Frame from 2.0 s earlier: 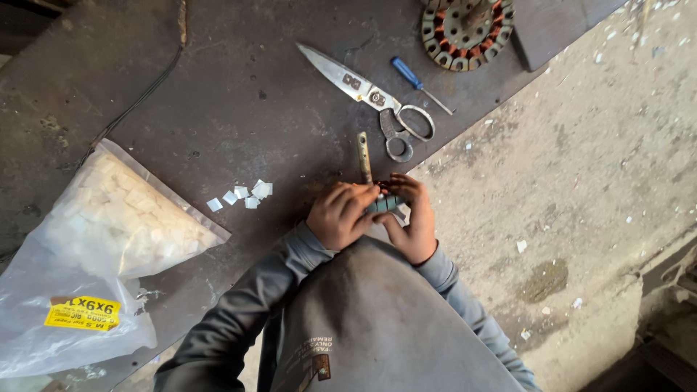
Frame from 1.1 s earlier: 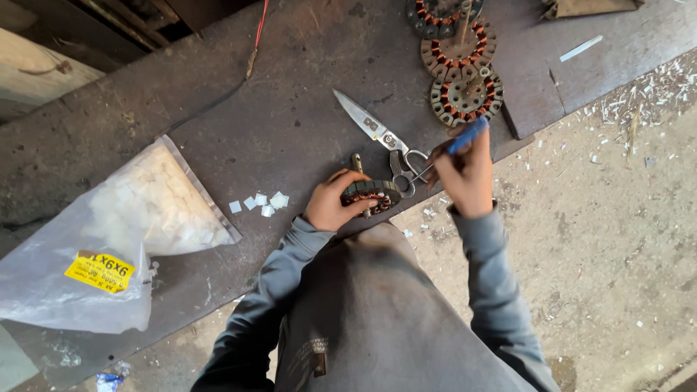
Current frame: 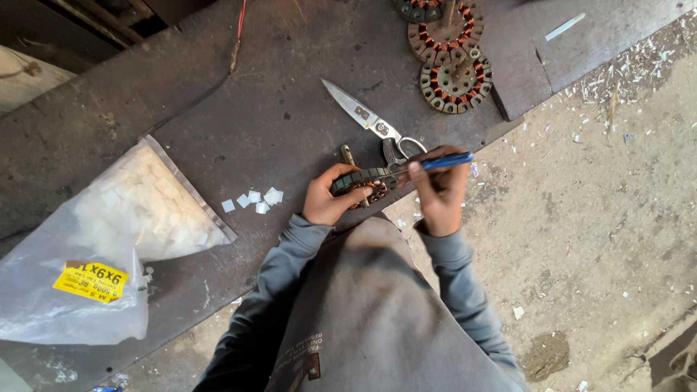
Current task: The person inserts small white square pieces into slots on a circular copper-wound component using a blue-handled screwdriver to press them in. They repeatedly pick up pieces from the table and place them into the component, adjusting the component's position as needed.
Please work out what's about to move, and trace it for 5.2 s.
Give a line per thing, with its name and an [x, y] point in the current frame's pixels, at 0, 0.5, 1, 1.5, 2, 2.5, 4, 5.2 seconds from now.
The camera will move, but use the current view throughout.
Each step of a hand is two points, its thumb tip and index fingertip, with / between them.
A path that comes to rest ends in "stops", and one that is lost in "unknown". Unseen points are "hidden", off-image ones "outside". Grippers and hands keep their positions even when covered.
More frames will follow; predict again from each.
copper-wound stator with shaft: [363, 184] [360, 184] [350, 186] [349, 189] [344, 191] [355, 189] [344, 188] [362, 185]
blue-handled screwdriver: [423, 167] [405, 159] [349, 181] [403, 130] stops
small white square piece: hidden hidden hidden hidden [277, 193] hidden [365, 177] [369, 188]
left hand: [368, 192]/[362, 175] [369, 191]/[363, 174] [371, 186]/[362, 169] [354, 193]/[349, 175] [275, 185]/[268, 177] [279, 187]/[273, 186] [344, 184]/[334, 161] [368, 194]/[368, 179]
right hand: [414, 168]/[431, 158] [398, 162]/[410, 149] [374, 194]/[365, 181] [397, 137]/[402, 119] [360, 183]/[368, 157] [371, 193]/[380, 161] [369, 182]/[373, 174] [382, 201]/[375, 194]

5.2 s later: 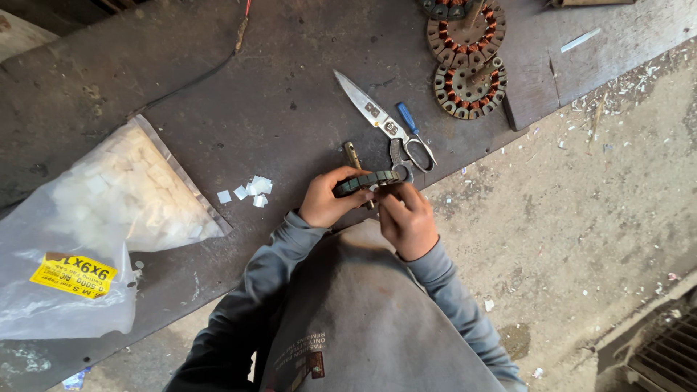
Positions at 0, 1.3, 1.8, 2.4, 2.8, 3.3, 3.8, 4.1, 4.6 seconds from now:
copper-wound stator with shaft: [366, 185] [372, 183] [367, 187] [361, 221] [361, 229] [365, 220] [365, 190] stops
left hand: [371, 194]/[371, 178] [382, 194]/[378, 172] [380, 194]/[369, 173] [358, 228]/[363, 208] [354, 237]/[365, 217] [359, 224]/[368, 206] [362, 196]/[357, 177] [356, 194]/[360, 179] [361, 196]/[360, 173]
right hand: [385, 203]/[379, 196] [392, 202]/[386, 195] [381, 194]/[394, 165] [361, 236]/[375, 207] [359, 243]/[376, 216] [371, 229]/[376, 208] [375, 197]/[392, 181] [374, 198]/[376, 189] [392, 111]/[417, 105]

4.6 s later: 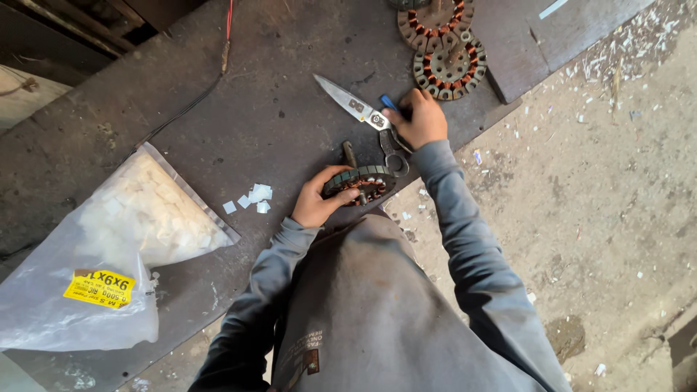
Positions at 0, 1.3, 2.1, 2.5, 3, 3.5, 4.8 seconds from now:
blue-handled screwdriver: [397, 112] [396, 140] [404, 171] [442, 135] [414, 142] [395, 148] [384, 105]
right hand: [378, 104]/[401, 95] [388, 137]/[410, 123] [407, 159]/[421, 151] [431, 118]/[447, 96] [406, 131]/[427, 105] [379, 147]/[396, 122] [271, 189]/[244, 179]

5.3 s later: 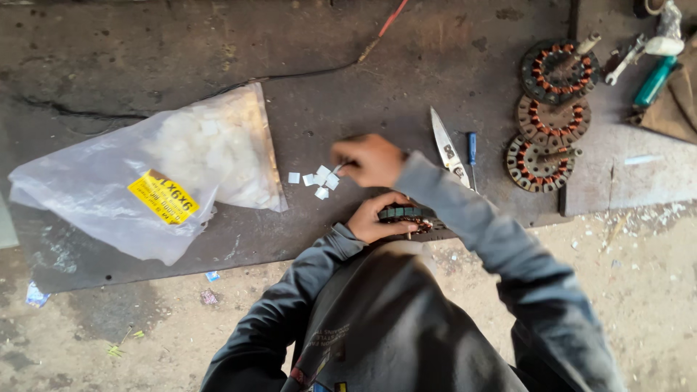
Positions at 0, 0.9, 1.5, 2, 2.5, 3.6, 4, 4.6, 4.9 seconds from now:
copper-wound stator with shaft: [406, 218] [412, 219] [423, 216] [413, 219] [408, 224] [402, 253] [404, 245] [400, 245] [408, 235]
small white square piece: [338, 169] [420, 225] [420, 223] [420, 222] hidden hidden hidden hidden hidden
left hand: [419, 229]/[419, 208] [414, 229]/[414, 212] [425, 229]/[425, 210] [423, 230]/[417, 209] [406, 229]/[408, 211] [394, 262]/[406, 246] [401, 253]/[407, 234] [392, 252]/[404, 236] [401, 245]/[411, 224]
right hand: [328, 174]/[325, 160] [429, 232]/[430, 225] [440, 240]/[432, 231] [437, 229]/[449, 210] [404, 238]/[420, 219] [386, 271]/[412, 246] [384, 263]/[415, 236] [399, 254]/[416, 232] [412, 240]/[422, 220]

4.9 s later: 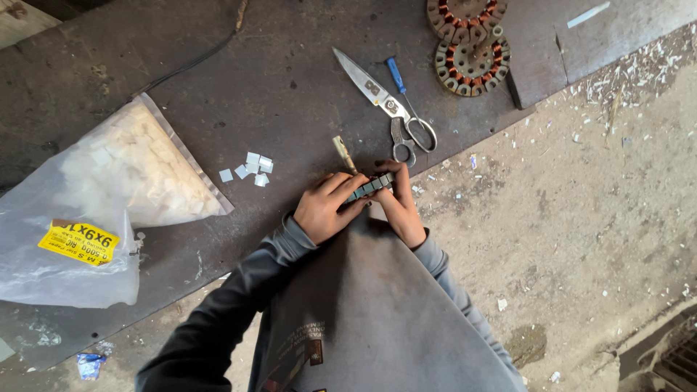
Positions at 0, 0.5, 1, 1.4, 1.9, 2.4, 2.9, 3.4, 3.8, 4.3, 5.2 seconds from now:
copper-wound stator with shaft: [367, 189] [359, 172] [357, 171] [361, 172] [358, 172] [358, 170] [358, 169] [353, 172] [355, 172] [340, 176] [352, 175]
blue-handled screwdriver: [403, 91] [403, 91] [388, 83] [427, 101] [383, 139] [398, 157] [409, 143] [377, 149] [380, 154] [333, 155] [405, 94]
left hand: [362, 202]/[362, 177] [355, 178]/[349, 159] [365, 172]/[357, 149] [365, 175]/[358, 154] [366, 180]/[359, 154] [366, 175]/[358, 159] [365, 175]/[358, 158] [361, 174]/[356, 160] [364, 174]/[357, 157] [352, 173]/[346, 151] [362, 177]/[350, 152]
right hand: [376, 193]/[378, 170] [373, 176]/[379, 156] [368, 66]/[389, 55] [417, 107]/[428, 64] [381, 146]/[392, 123] [391, 158]/[408, 146] [401, 144]/[418, 127] [370, 154]/[382, 131] [371, 160]/[382, 149] [343, 167]/[340, 151] [259, 160]/[240, 143]

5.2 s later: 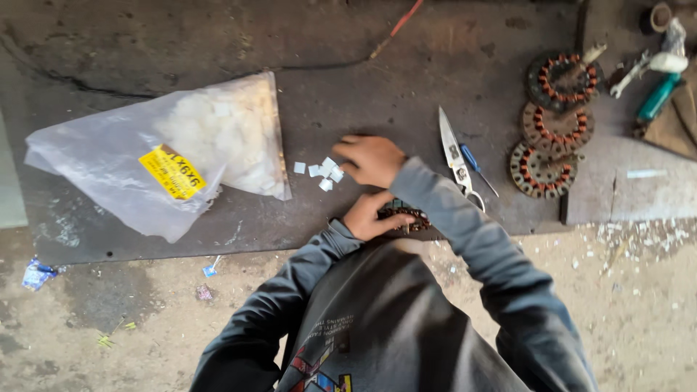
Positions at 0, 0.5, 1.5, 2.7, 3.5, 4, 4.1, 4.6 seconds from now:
small white square piece: hidden hidden [338, 173] [419, 221] [422, 218] [417, 217] [416, 217] hidden
right hand: [334, 167]/[324, 146] [326, 166]/[313, 148] [320, 173]/[330, 160] [427, 226]/[429, 222] [431, 237]/[425, 225] [420, 235]/[419, 226] [420, 230]/[422, 219] [409, 214]/[421, 203]

